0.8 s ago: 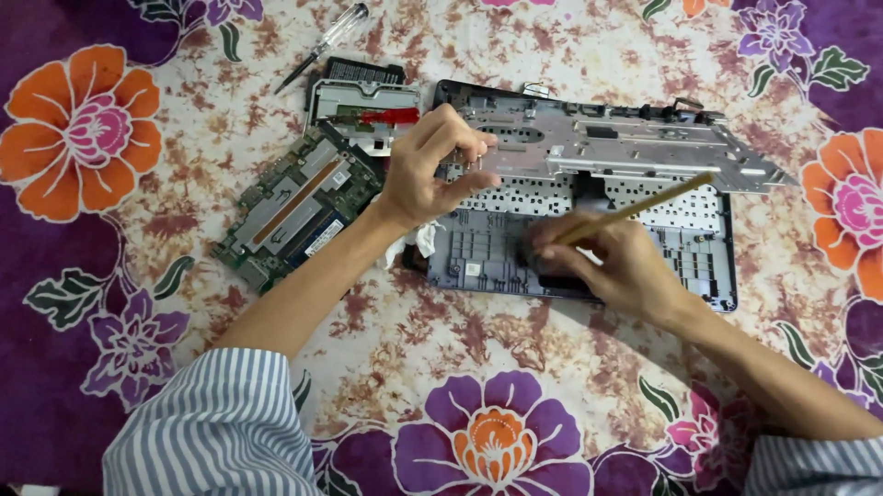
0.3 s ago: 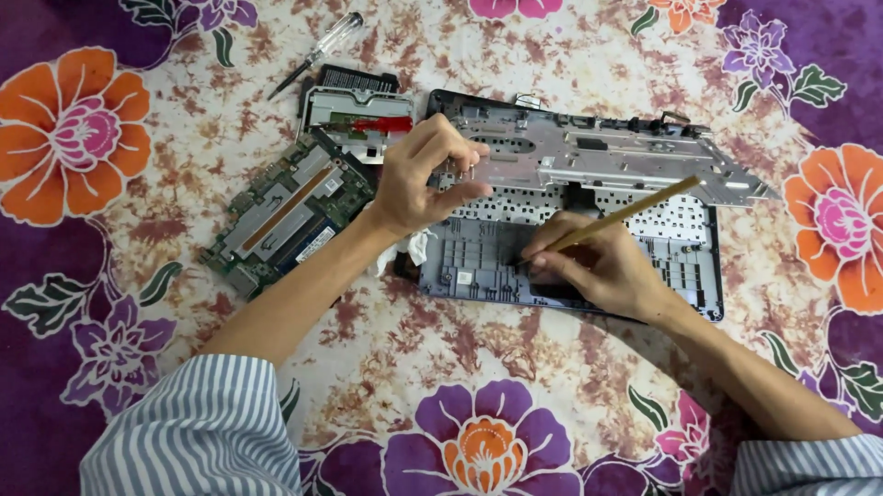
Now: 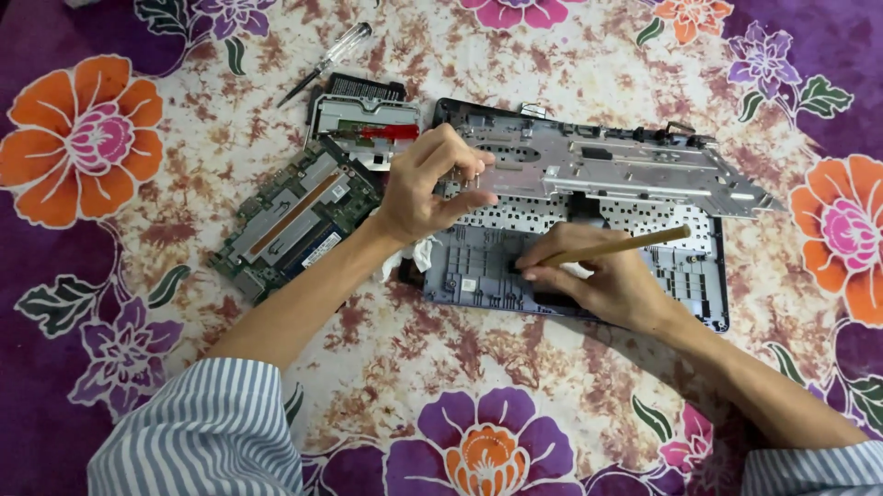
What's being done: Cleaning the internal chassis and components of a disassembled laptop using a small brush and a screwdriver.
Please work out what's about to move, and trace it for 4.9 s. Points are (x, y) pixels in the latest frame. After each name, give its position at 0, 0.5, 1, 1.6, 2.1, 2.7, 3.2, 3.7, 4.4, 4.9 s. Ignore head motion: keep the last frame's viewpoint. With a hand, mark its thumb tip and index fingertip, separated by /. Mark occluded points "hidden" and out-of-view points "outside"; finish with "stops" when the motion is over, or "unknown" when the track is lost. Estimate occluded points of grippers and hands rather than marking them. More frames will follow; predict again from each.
small wooden-handled brush: (604, 249) (591, 252) (594, 248) (602, 265) (609, 260) (609, 259) (583, 254) (603, 274) (597, 251) (578, 239)
right hand: (528, 274)/(523, 266) (536, 269)/(535, 267) (536, 277)/(534, 275) (542, 278)/(537, 271) (539, 282)/(536, 279) (544, 275)/(538, 273) (544, 277)/(536, 272) (538, 271)/(534, 279) (544, 277)/(539, 276) (530, 272)/(531, 266)

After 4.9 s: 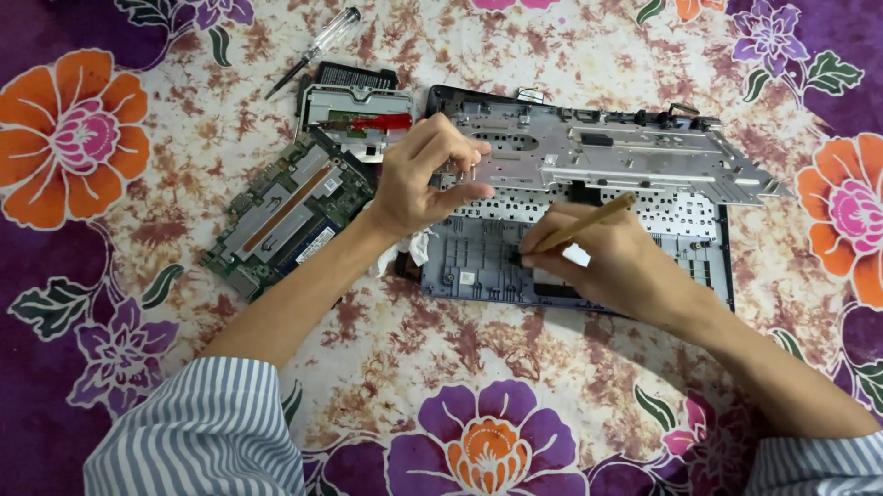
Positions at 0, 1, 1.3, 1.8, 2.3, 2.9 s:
small wooden-handled brush: (577, 227) (590, 229) (600, 211) (581, 218) (582, 219) (585, 226)
right hand: (528, 263)/(529, 257) (541, 249)/(541, 248) (542, 243)/(548, 240) (538, 286)/(545, 280) (532, 282)/(542, 277) (531, 292)/(533, 289)

